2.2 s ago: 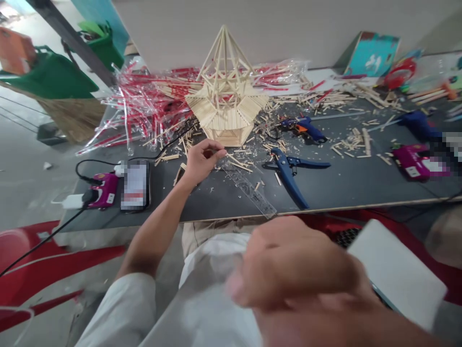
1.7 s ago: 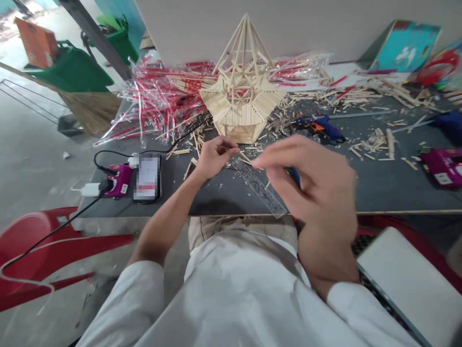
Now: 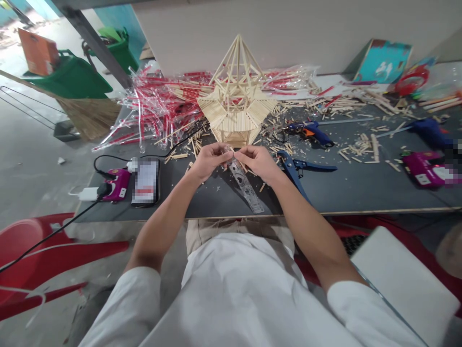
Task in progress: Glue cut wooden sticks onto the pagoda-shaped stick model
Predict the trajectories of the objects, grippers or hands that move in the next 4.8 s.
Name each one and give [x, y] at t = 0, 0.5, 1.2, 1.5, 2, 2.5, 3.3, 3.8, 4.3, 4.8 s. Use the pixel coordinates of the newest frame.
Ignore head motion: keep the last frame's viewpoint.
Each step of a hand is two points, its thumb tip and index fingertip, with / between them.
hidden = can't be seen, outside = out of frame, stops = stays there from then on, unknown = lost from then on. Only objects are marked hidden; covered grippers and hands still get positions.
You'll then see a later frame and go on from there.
left hand: [235, 155]/[232, 150] [234, 152]/[231, 160] [233, 151]/[231, 159] [233, 150]/[232, 158] [233, 151]/[232, 157] [234, 150]/[233, 157] [228, 144]/[225, 154] [229, 145]/[224, 158] stops

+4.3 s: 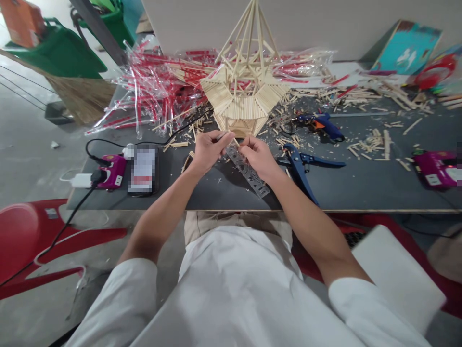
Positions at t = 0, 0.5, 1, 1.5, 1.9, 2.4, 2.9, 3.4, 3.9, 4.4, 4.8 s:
blue-handled cutter: [299, 164] [299, 164] [299, 164] [299, 164] [299, 164] [299, 164] [307, 159] [266, 161] [260, 156] stops
short wooden stick: [236, 142] [236, 142] [237, 142] [240, 146] [240, 147] [242, 143] [247, 142] stops
left hand: [234, 133]/[227, 149] [234, 133]/[225, 149] [235, 135]/[227, 149] [234, 149]/[239, 149] [234, 152]/[236, 151] [237, 145]/[241, 146] [240, 144]/[245, 145] [237, 144]/[246, 142] [241, 146]/[246, 144] stops
right hand: [237, 147]/[246, 150] [236, 146]/[246, 151] [241, 148]/[247, 151] [241, 153]/[246, 153] [241, 154]/[245, 155] [295, 184]/[316, 151] [313, 171]/[311, 164] [263, 176]/[260, 174] [258, 174]/[254, 173] [257, 174]/[253, 167] [255, 175]/[252, 167]

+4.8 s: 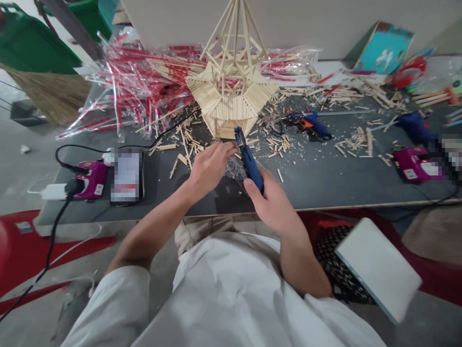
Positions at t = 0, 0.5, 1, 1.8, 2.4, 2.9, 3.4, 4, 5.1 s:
blue-handled cutter: [250, 162] [248, 162] [247, 162] [246, 160] [242, 156] [289, 149] [324, 150] [332, 147] [332, 147]
short wooden stick: [238, 146] [237, 146] [237, 147] [236, 147] [232, 144] [227, 140] [233, 96] [240, 51] [235, 65]
left hand: [234, 151]/[237, 150] [232, 150]/[235, 150] [232, 150]/[234, 150] [231, 151]/[234, 149] [226, 148]/[230, 145] [223, 143]/[223, 139] [231, 99]/[228, 101] [242, 60]/[239, 32] [233, 67]/[226, 71]
right hand: [247, 179]/[243, 170] [245, 180]/[242, 174] [245, 180]/[242, 174] [251, 172]/[246, 185] [244, 173]/[244, 185] [289, 163]/[281, 174] [317, 159]/[345, 158] [244, 46]/[240, 53] [241, 55]/[237, 65]

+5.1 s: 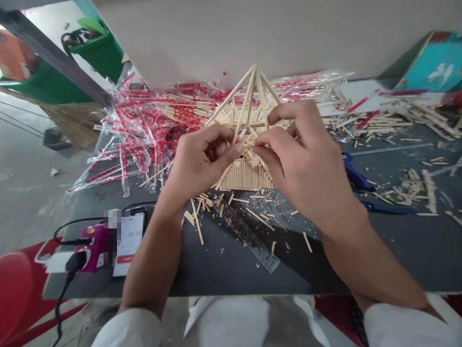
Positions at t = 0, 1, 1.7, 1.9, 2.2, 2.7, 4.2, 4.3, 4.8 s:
blue-handled cutter: [372, 205] [372, 205] [372, 205] [372, 205] [372, 205] [372, 205] [283, 235] stops
short wooden stick: [248, 147] [253, 147] [252, 145] [260, 144] [268, 148] [278, 215] [256, 220] stops
left hand: [246, 148]/[236, 147] [242, 149]/[235, 150] [248, 155]/[244, 135] [246, 152]/[260, 146] [246, 160]/[265, 154] [264, 217]/[269, 217] [251, 228]/[251, 223] [251, 227]/[251, 223] [249, 225]/[250, 221]
right hand: [258, 145]/[252, 144] [261, 152]/[269, 147] [261, 152]/[272, 146] [259, 153]/[268, 144] [304, 186]/[303, 153] [362, 243]/[374, 210] [298, 268]/[295, 264] [297, 267]/[295, 264] [296, 266]/[285, 254]

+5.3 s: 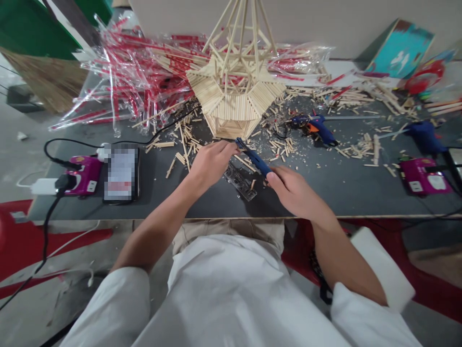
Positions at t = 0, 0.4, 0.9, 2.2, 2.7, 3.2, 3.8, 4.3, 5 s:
right hand: [268, 173]/[263, 181] [268, 173]/[263, 183] [269, 169]/[267, 185] [268, 171]/[270, 185] [268, 169]/[271, 185] [268, 170]/[269, 185] [264, 183]/[267, 185] [263, 180]/[264, 180] [263, 173]/[266, 182]

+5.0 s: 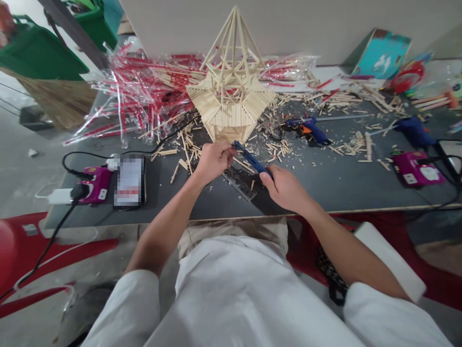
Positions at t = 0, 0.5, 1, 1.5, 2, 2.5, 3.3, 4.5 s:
blue-handled cutter: [256, 164] [257, 164] [304, 157] [306, 165] stops
short wooden stick: [234, 148] [235, 152] [234, 149] [240, 154] [236, 150] [239, 156] [241, 155] [239, 151]
left hand: [228, 153]/[234, 161] [230, 154]/[233, 165] [227, 150]/[233, 155] [236, 155]/[241, 156] [228, 152]/[235, 152] [230, 156]/[238, 156] stops
right hand: [261, 173]/[265, 182] [262, 175]/[272, 181] [310, 171]/[320, 175] [301, 172]/[305, 161] [238, 154]/[240, 145] [242, 160]/[243, 154] [244, 157]/[248, 152] [247, 152]/[241, 144]

